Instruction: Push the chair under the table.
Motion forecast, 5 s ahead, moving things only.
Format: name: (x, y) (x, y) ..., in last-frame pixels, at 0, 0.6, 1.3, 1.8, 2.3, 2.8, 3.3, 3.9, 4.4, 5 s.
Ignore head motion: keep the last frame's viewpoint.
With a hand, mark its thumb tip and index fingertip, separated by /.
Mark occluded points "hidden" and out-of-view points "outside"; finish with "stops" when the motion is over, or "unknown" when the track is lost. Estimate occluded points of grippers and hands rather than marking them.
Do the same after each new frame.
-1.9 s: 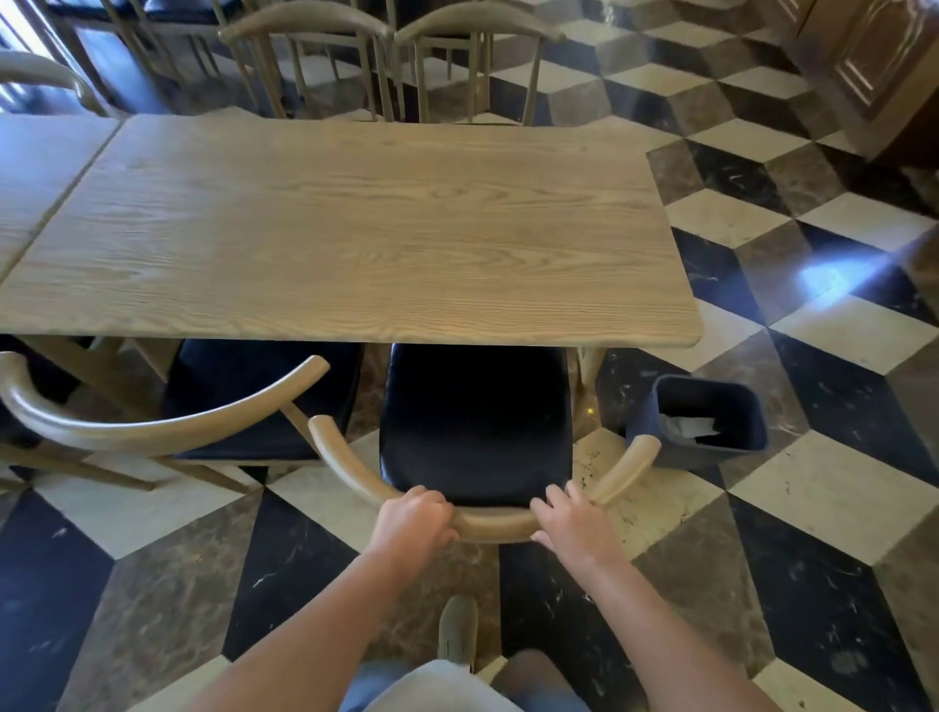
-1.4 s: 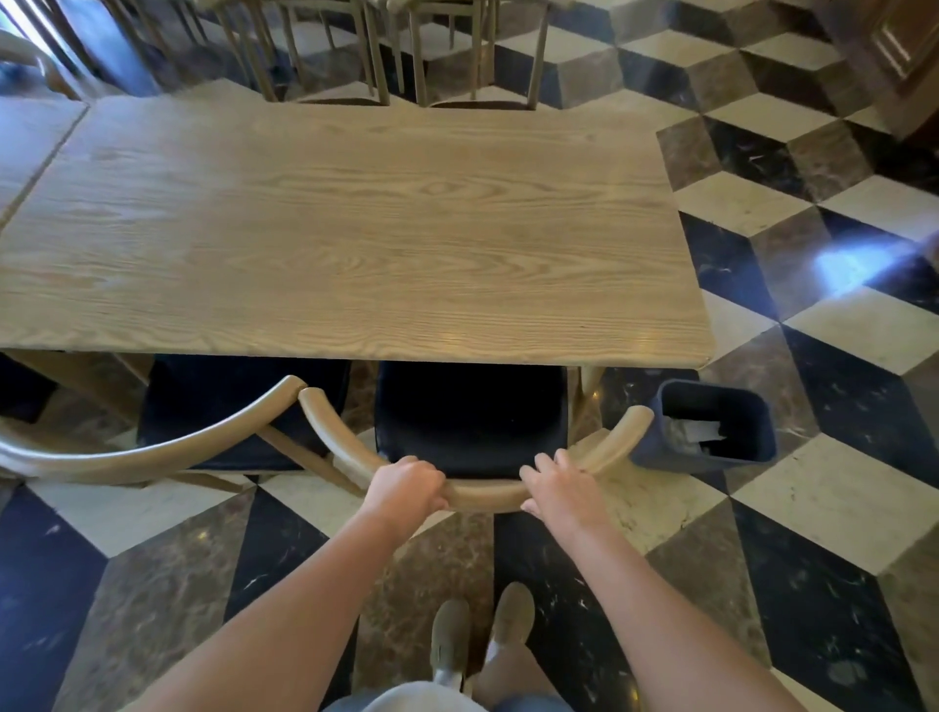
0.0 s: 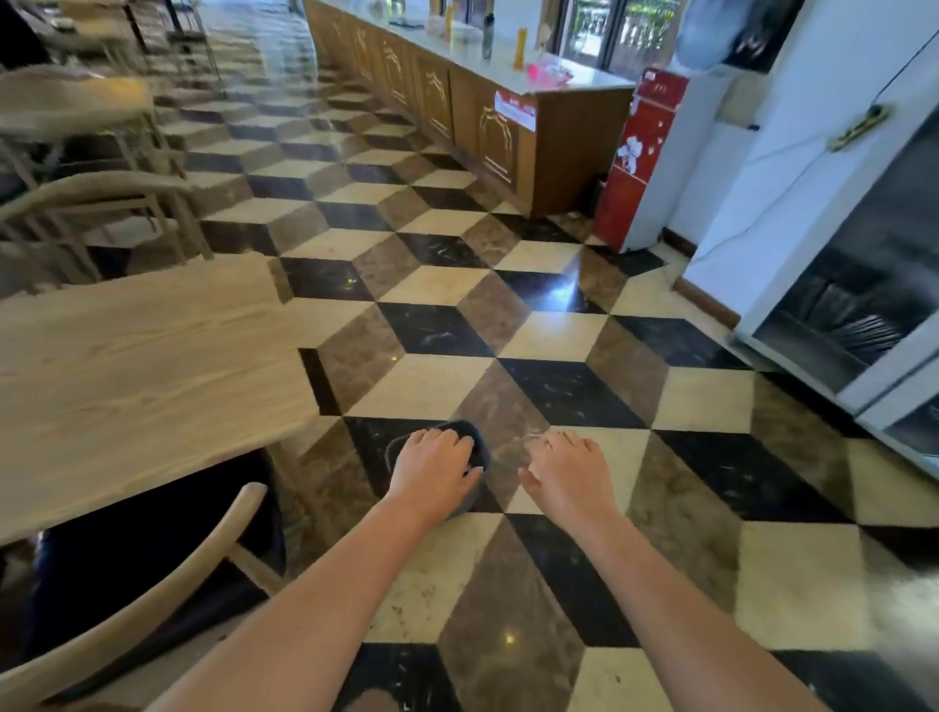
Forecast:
wooden chair with black seat: (100, 228) (100, 228) (100, 228) (100, 228) (100, 228) (100, 228) (100, 228) (100, 228) (157, 262) (158, 285)
left hand: (482, 461)/(470, 445) (596, 327)/(584, 321) (555, 226)/(543, 223) (480, 196)/(467, 193) (403, 146)/(393, 148) (336, 116)/(326, 118) (262, 109)/(251, 112) (164, 109)/(156, 115) (112, 135)/(108, 145) (119, 167)/(118, 178)
right hand: (516, 462)/(524, 441) (624, 328)/(628, 317) (577, 225)/(576, 219) (495, 182)/(489, 179) (417, 149)/(414, 146) (345, 118)/(339, 115) (270, 105)/(264, 105) (168, 107)/(159, 107) (104, 131)/(91, 134) (98, 169)/(93, 175)

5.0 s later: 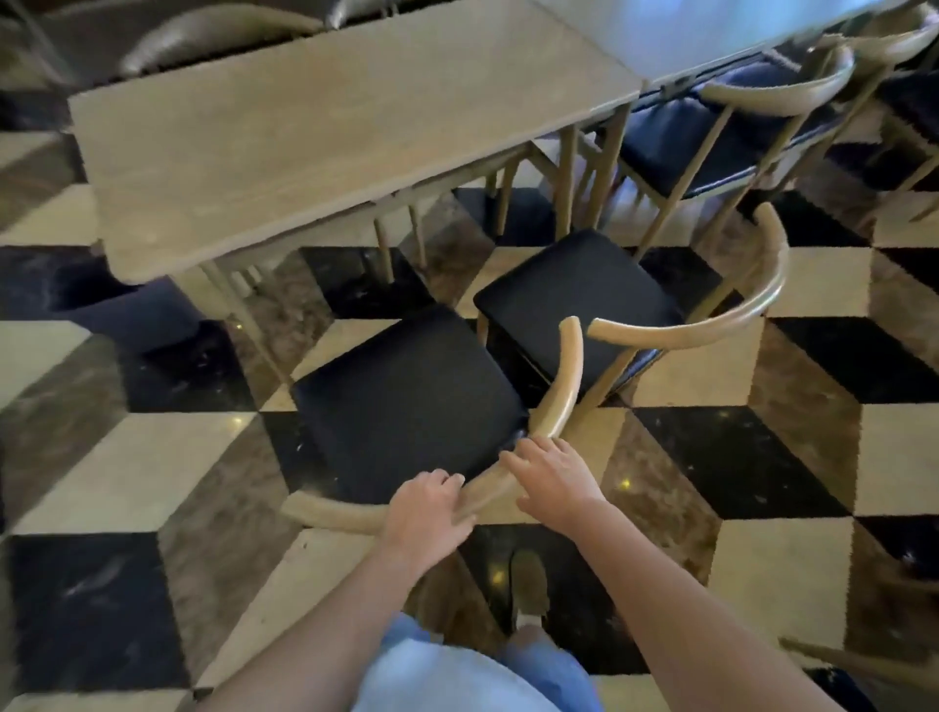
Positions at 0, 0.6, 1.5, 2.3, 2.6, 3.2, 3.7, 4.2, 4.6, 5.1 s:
wooden chair with black seat: (415, 411) (418, 413) (365, 323) (347, 309) (341, 302) (357, 292) stops
wooden chair with black seat: (594, 311) (594, 311) (594, 311) (594, 311) (594, 311) (594, 311) (594, 311) (592, 312) (585, 306) (552, 280)
left hand: (476, 513)/(463, 480) (474, 491)/(451, 474) (363, 334)/(348, 321) (321, 293)/(309, 281) (340, 269)/(324, 248) (541, 230)/(519, 226) (749, 285)/(714, 284) (743, 312)/(724, 305) (729, 305)/(709, 311) (656, 261)/(636, 265)
right hand: (514, 490)/(498, 451) (513, 459)/(510, 444) (397, 315)/(396, 303) (355, 272)/(354, 261) (377, 260)/(364, 242) (556, 213)/(543, 207) (736, 278)/(715, 268) (767, 299)/(749, 295) (762, 290)/(746, 286) (688, 255)/(676, 248)

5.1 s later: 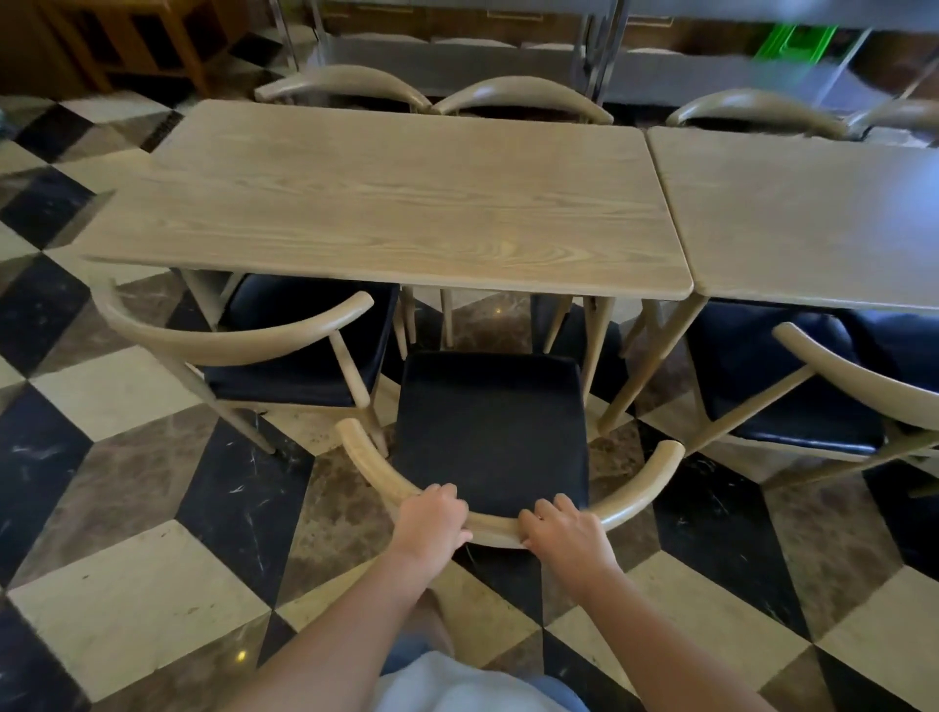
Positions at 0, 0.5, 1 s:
wooden chair with black seat: (491, 440) (493, 399) (497, 376)
left hand: (473, 522)/(457, 507) (476, 428)/(465, 416) (487, 358)/(476, 349)
right hand: (531, 540)/(527, 519) (524, 444)/(519, 426) (532, 372)/(529, 361)

